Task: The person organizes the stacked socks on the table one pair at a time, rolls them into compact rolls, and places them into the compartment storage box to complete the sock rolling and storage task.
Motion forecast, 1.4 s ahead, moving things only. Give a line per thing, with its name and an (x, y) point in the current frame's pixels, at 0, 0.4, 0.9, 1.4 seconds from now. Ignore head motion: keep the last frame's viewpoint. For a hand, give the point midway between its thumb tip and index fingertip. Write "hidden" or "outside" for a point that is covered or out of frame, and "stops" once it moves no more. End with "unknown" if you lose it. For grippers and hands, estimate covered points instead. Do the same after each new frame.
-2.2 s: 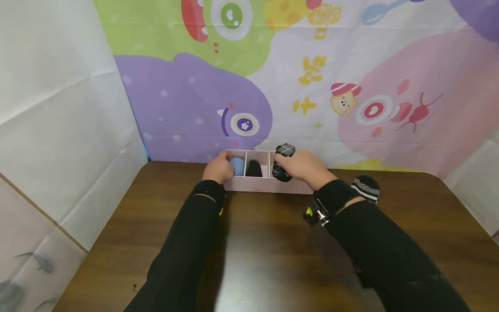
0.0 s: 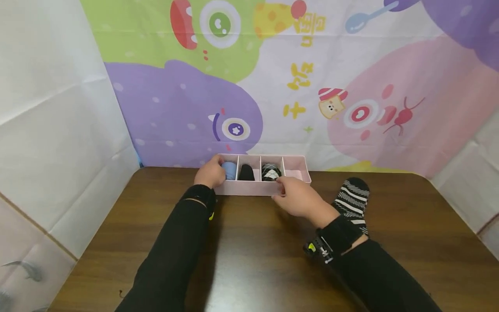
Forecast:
left hand: (221, 166) (220, 165) (220, 164) (239, 158)
right hand: (271, 188) (272, 202) (307, 208) (316, 211)

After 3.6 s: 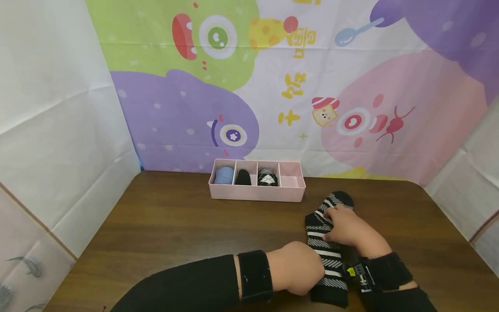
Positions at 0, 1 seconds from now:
black and white striped socks: (324, 241) (295, 246)
left hand: (304, 275) (289, 296)
right hand: (318, 225) (291, 235)

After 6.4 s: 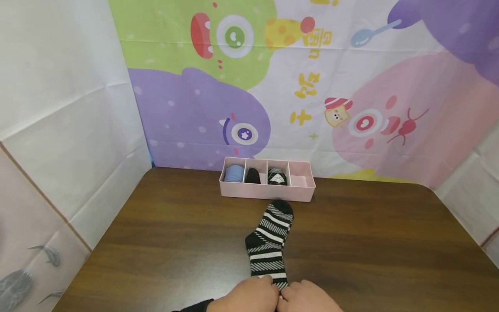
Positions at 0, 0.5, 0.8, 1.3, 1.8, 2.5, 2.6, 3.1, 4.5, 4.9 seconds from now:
right hand: (277, 303) (272, 302) (272, 301) (275, 295) (269, 299) (273, 293) (273, 292) (271, 291) (270, 282) (268, 283)

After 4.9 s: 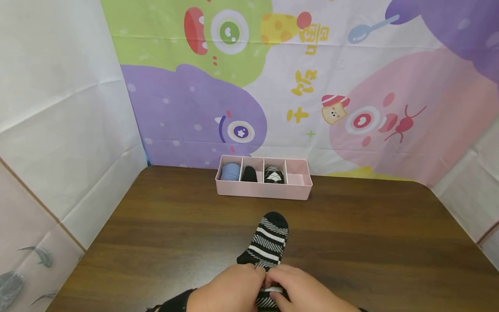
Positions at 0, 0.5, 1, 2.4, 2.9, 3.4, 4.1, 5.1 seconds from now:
black and white striped socks: (267, 255) (267, 255) (268, 256) (271, 264) (275, 266) (272, 266) (265, 269) (269, 273)
left hand: (261, 291) (258, 286) (257, 280) (258, 288) (258, 290) (262, 294) (257, 282) (260, 287)

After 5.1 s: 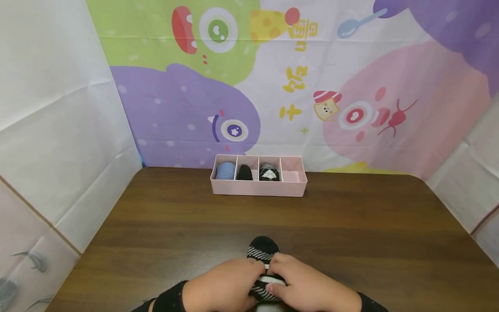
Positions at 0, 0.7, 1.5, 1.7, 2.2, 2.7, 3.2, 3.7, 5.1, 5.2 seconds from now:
black and white striped socks: (265, 270) (264, 270) (264, 268) (264, 268) (265, 269) (265, 272) (264, 271) (264, 269) (267, 284) (266, 284)
left hand: (256, 284) (256, 275) (256, 276) (256, 274) (254, 277) (263, 271) (259, 271) (259, 276) (260, 268) (260, 267)

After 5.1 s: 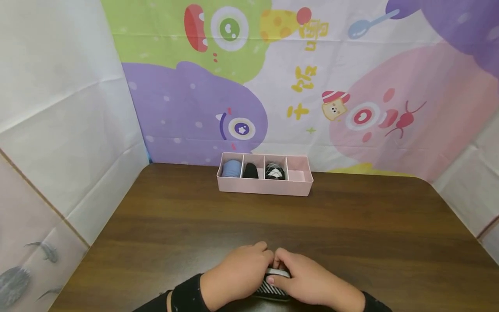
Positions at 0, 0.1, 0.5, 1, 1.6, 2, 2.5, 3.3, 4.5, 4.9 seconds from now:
black and white striped socks: (273, 282) (272, 281) (266, 280) (269, 271) (270, 266) (269, 269) (266, 267) (270, 261) (281, 262) (274, 270)
left hand: (266, 265) (266, 264) (263, 260) (261, 261) (266, 263) (264, 258) (256, 258) (259, 253) (265, 249) (243, 184)
right hand: (267, 269) (266, 268) (264, 276) (265, 269) (265, 258) (265, 261) (264, 252) (274, 249) (274, 256) (267, 266)

